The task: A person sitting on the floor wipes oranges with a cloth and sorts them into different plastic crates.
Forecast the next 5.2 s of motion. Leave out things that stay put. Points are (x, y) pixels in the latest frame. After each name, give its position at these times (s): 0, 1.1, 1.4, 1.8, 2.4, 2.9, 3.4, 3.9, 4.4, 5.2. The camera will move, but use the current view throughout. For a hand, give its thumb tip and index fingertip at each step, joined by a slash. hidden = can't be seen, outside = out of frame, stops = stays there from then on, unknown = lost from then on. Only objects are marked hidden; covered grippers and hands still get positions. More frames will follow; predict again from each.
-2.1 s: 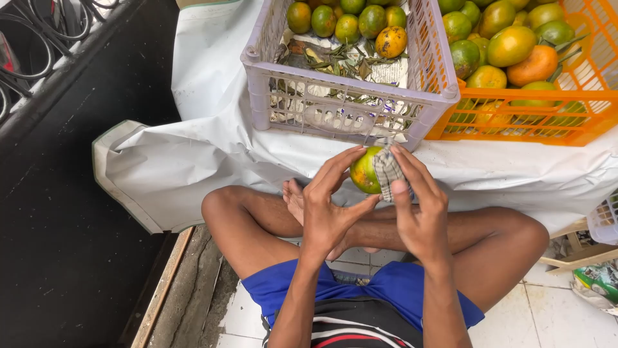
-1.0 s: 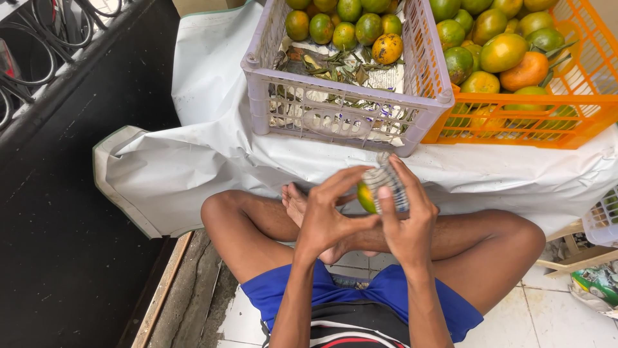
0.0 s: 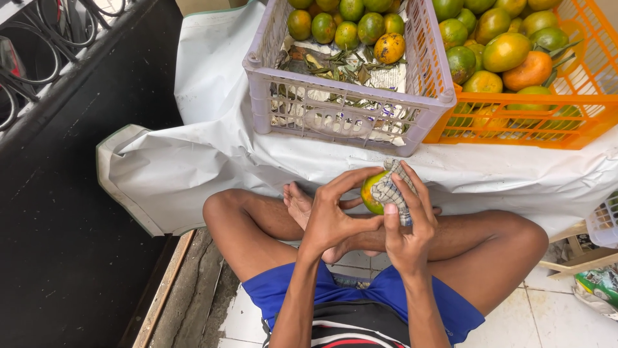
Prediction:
checkered cloth: (392, 188) (381, 184) (395, 179) (396, 182) (391, 194) (405, 183) (402, 186) (401, 184) (420, 188) (404, 189)
large green orange with a yellow patch: (379, 193) (383, 210) (372, 178) (383, 202) (391, 221) (389, 192) (387, 190) (382, 174) (390, 178) (391, 190)
left hand: (389, 221)/(383, 170) (388, 235)/(385, 191) (384, 203)/(367, 158) (389, 224)/(382, 178) (390, 244)/(390, 202) (393, 222)/(386, 167) (404, 216)/(386, 167) (388, 197)/(367, 158) (394, 203)/(378, 154) (390, 219)/(384, 168)
right hand: (390, 203)/(391, 171) (381, 191)/(379, 164) (397, 191)/(400, 165) (396, 193)/(393, 172) (403, 204)/(392, 177) (404, 201)/(412, 169) (395, 200)/(395, 173) (390, 208)/(412, 178) (421, 198)/(436, 188) (409, 204)/(413, 168)

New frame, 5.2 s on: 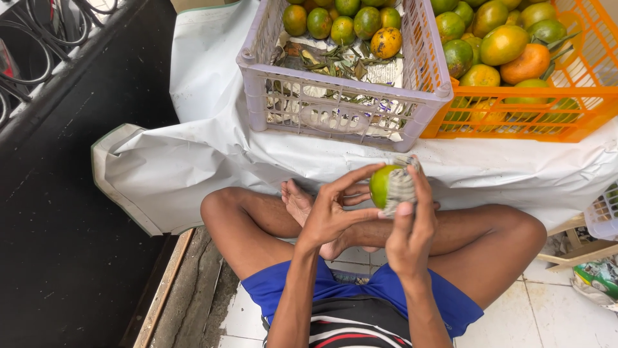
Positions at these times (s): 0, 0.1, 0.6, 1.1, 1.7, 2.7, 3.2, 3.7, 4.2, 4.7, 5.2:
checkered cloth: (401, 186) (412, 175) (402, 174) (381, 179) (403, 173) (413, 173) (409, 173) (408, 167) (382, 175) (376, 190) (385, 186)
large green orange with a yellow patch: (388, 187) (392, 194) (386, 196) (382, 208) (381, 185) (395, 192) (387, 182) (393, 186) (380, 199) (367, 192) (373, 173)
left hand: (387, 216)/(380, 164) (388, 221)/(384, 167) (381, 222)/(380, 171) (371, 227)/(374, 182) (385, 216)/(375, 161) (397, 218)/(387, 172) (390, 209)/(379, 166) (391, 213)/(383, 167) (376, 221)/(376, 179) (366, 219)/(367, 174) (374, 201)/(368, 152)
right hand: (406, 201)/(410, 163) (425, 195)/(411, 162) (411, 189)/(397, 159) (400, 190)/(380, 165) (418, 188)/(402, 159) (422, 187)/(423, 153) (413, 186)/(416, 154) (428, 181)/(420, 157) (384, 185)/(379, 158) (370, 201)/(374, 168) (377, 201)/(392, 166)

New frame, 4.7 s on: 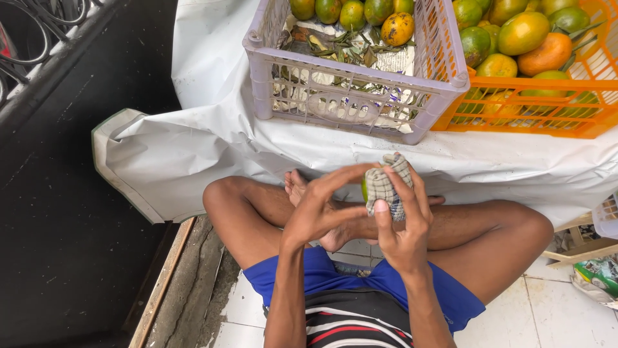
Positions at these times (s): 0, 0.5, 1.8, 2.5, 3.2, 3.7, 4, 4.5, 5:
checkered cloth: (386, 187) (395, 183) (428, 167) (434, 167) (405, 176) (409, 166) (407, 170) (407, 149) (412, 152)
large green orange with a yellow patch: (377, 189) (383, 169) (407, 179) (411, 187) (393, 185) (392, 176) (407, 195) (401, 176) (412, 183)
left hand: (374, 216)/(377, 170) (383, 198)/(379, 148) (407, 204)/(398, 168) (415, 217)/(406, 160) (399, 208)/(373, 143) (393, 196)/(366, 136) (404, 216)/(379, 145) (397, 199)/(393, 157) (406, 207)/(401, 162)
right hand: (379, 198)/(385, 164) (386, 198)/(403, 163) (434, 186)/(434, 151) (437, 191)/(441, 153) (387, 192)/(396, 155) (406, 182)/(403, 143) (404, 184)/(393, 158) (436, 154)/(401, 162) (442, 163)/(428, 155)

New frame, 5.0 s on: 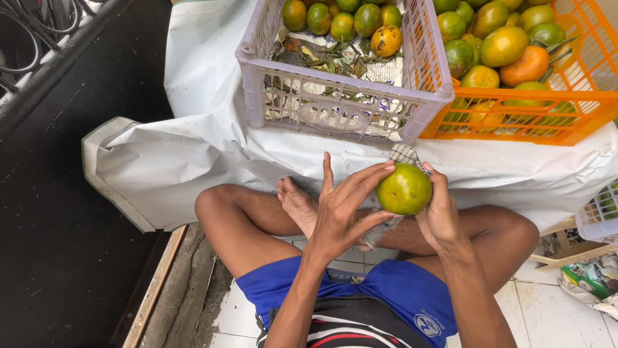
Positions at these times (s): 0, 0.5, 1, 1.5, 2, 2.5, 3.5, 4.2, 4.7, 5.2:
checkered cloth: (403, 158) (403, 203) (418, 218) (413, 223) (505, 166) outside hidden outside outside outside
large green orange with a yellow patch: (404, 189) (373, 168) (387, 174) (389, 175) (471, 106) (599, 26) (555, 76) (544, 82) stops
left hand: (397, 212)/(392, 168) (379, 194)/(356, 147) (388, 201)/(373, 154) (391, 201)/(375, 154) (386, 203)/(366, 149) (382, 197)/(361, 153) (374, 181)/(351, 141) outside (339, 1)/outside outside
right hand: (433, 169)/(418, 160) (415, 191)/(404, 170) (426, 173)/(388, 182) (417, 172)/(395, 186) (489, 125)/(484, 93) (582, 45)/outside (563, 97)/(594, 74) outside outside outside

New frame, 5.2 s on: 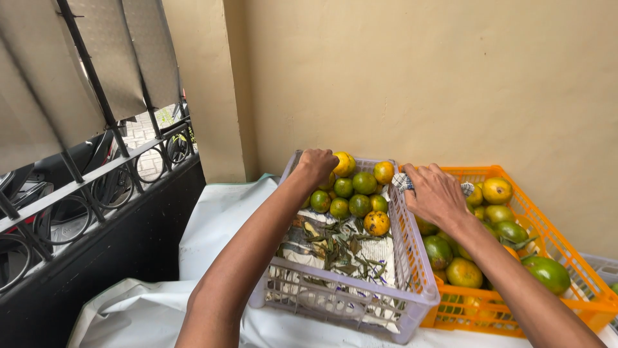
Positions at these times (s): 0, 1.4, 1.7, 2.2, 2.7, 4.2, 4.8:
checkered cloth: (403, 182) (373, 188) (375, 201) (371, 226) (415, 215) (376, 239) (411, 213)
yellow orange with black spots: (377, 223) (377, 223) (377, 223) (367, 215) hidden (344, 226) (344, 226)
glossy green orange: (364, 183) (364, 178) (359, 180) (363, 215) stops
dull green orange: hidden (309, 179) (312, 164) (307, 216) (317, 184) stops
green-yellow orange: (326, 180) (326, 180) (326, 180) (326, 180) (323, 175) (294, 241) (303, 231)
dark green orange: (360, 205) (360, 205) (360, 205) (360, 205) (360, 205) (368, 228) (367, 228)
left hand: (321, 175)/(327, 167) (303, 192)/(316, 178) (304, 179)/(317, 161) (301, 266)/(319, 267) (315, 201)/(314, 198) (284, 255)/(295, 244) (310, 209)/(332, 203)
right hand: (416, 191)/(410, 171) (371, 195)/(371, 176) (376, 211)/(371, 187) (384, 235)/(388, 225) (374, 236)/(384, 215) (386, 257)/(368, 237) (386, 224)/(373, 204)

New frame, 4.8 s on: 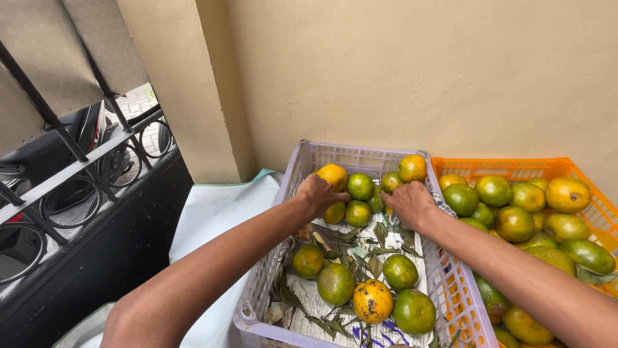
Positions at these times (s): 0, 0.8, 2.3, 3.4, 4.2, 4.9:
checkered cloth: (439, 206) (434, 220) (459, 269) (413, 244) outside (391, 232)
yellow-green orange: (392, 206) (367, 281) stops
green-yellow orange: (309, 201) hidden (307, 338) stops
golden orange: (412, 168) (410, 168) outside stops
green and amber orange: (333, 212) (333, 212) (333, 222) (357, 232) outside hidden
bright green orange: (360, 186) (360, 186) (360, 186) (360, 186) outside outside
left hand: (316, 205)/(343, 196) (329, 228)/(345, 178) (326, 234)/(339, 213) (351, 249)/(343, 216) outside/(286, 340) (352, 300)/(336, 282)
right hand: (408, 218)/(392, 194) (400, 213)/(388, 183) (409, 273)/(392, 246) (377, 225)/(397, 221) outside (407, 259)/(377, 227)

